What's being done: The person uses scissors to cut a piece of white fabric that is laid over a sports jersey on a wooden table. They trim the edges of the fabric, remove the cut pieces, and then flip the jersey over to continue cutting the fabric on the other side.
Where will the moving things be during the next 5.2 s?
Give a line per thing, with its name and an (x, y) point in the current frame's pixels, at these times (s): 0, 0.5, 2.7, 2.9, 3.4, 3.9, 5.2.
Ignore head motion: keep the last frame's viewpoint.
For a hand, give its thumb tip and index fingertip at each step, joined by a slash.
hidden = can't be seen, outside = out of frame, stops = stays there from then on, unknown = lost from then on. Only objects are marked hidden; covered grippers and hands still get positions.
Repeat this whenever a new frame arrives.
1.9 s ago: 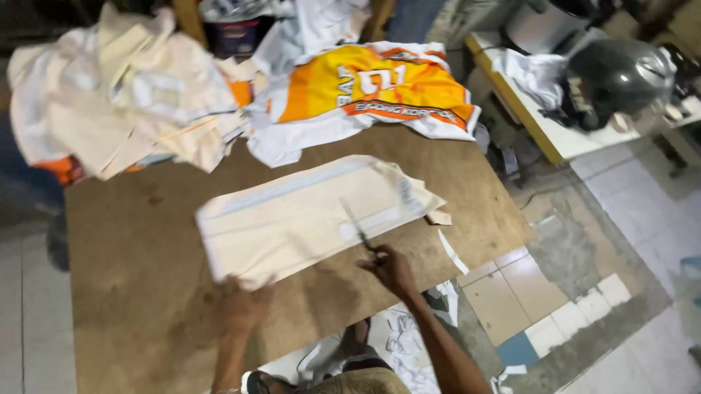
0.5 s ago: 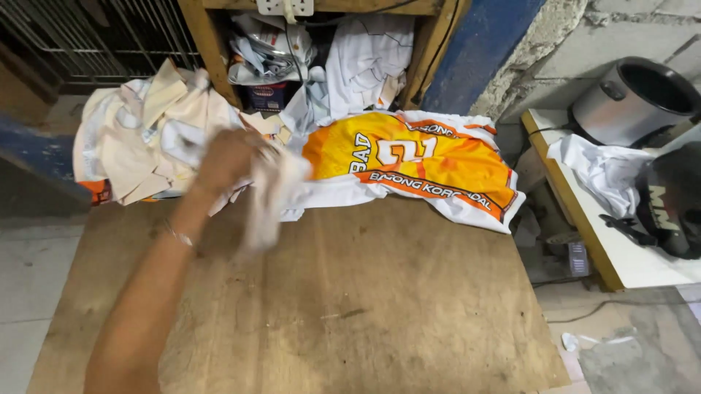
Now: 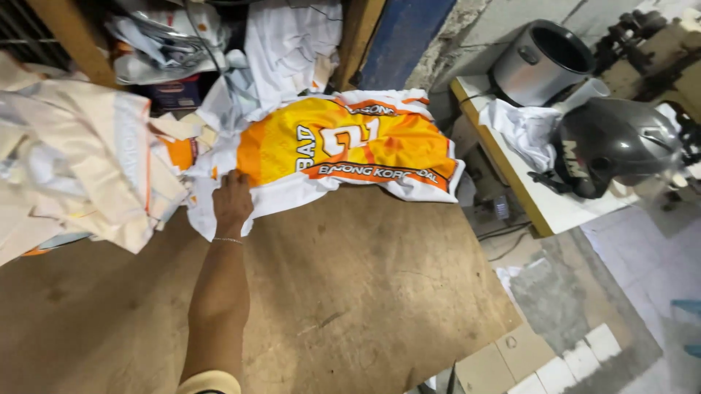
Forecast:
black-handled scissors: hidden (428, 375) (462, 255) stops
orange and white ABAD 02 jersey fabric: (334, 151) (336, 151) outside (250, 284) (283, 227) (277, 230) (299, 317)
left hand: (247, 193)/(243, 177) (240, 188)/(241, 186) (137, 213)/(113, 161) (196, 134)/(151, 72) (260, 352)/(232, 324) outside outside

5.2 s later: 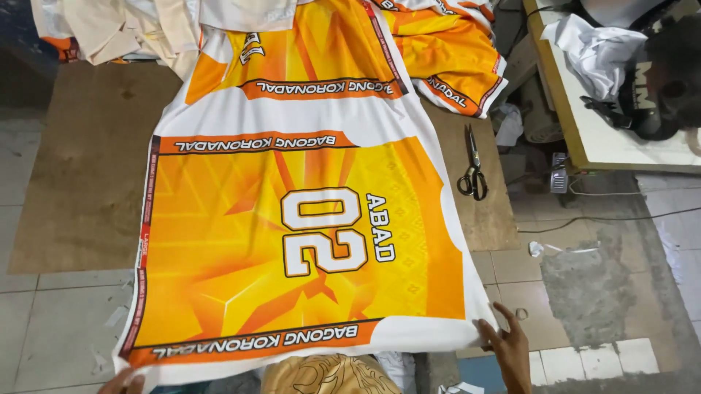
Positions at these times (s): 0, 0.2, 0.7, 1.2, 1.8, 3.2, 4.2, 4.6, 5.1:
orange and white ABAD 02 jersey fabric: (296, 164) (295, 161) (288, 144) (286, 149) (268, 121) (275, 148) (283, 158) (275, 144) (273, 139)
left hand: (141, 373)/(135, 365) (126, 332)/(123, 318) (138, 174)/(126, 188) (208, 133)/(197, 121) (149, 134)/(116, 125) (141, 100)/(129, 100) (130, 168)/(129, 164) (128, 158)/(119, 152) (127, 149)/(121, 149)
right hand: (480, 315)/(495, 301) (494, 273)/(487, 272) (451, 162)/(453, 153) (385, 138)/(388, 126) (415, 155)/(438, 144) (383, 146)/(393, 133) (424, 162)/(429, 160) (420, 145)/(429, 144) (418, 134)/(420, 133)

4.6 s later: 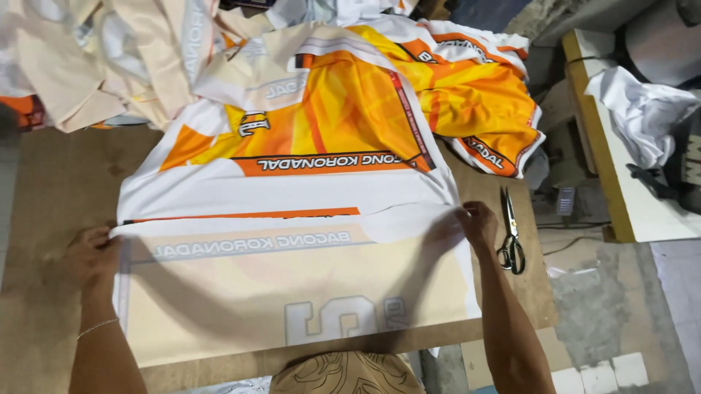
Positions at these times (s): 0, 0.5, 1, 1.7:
left hand: (121, 236)/(110, 230) (118, 224)/(111, 224) (119, 218)/(113, 217) (112, 221)/(104, 214)
right hand: (456, 210)/(464, 206) (452, 196)/(454, 193) (454, 196)/(455, 193) (453, 199)/(460, 192)

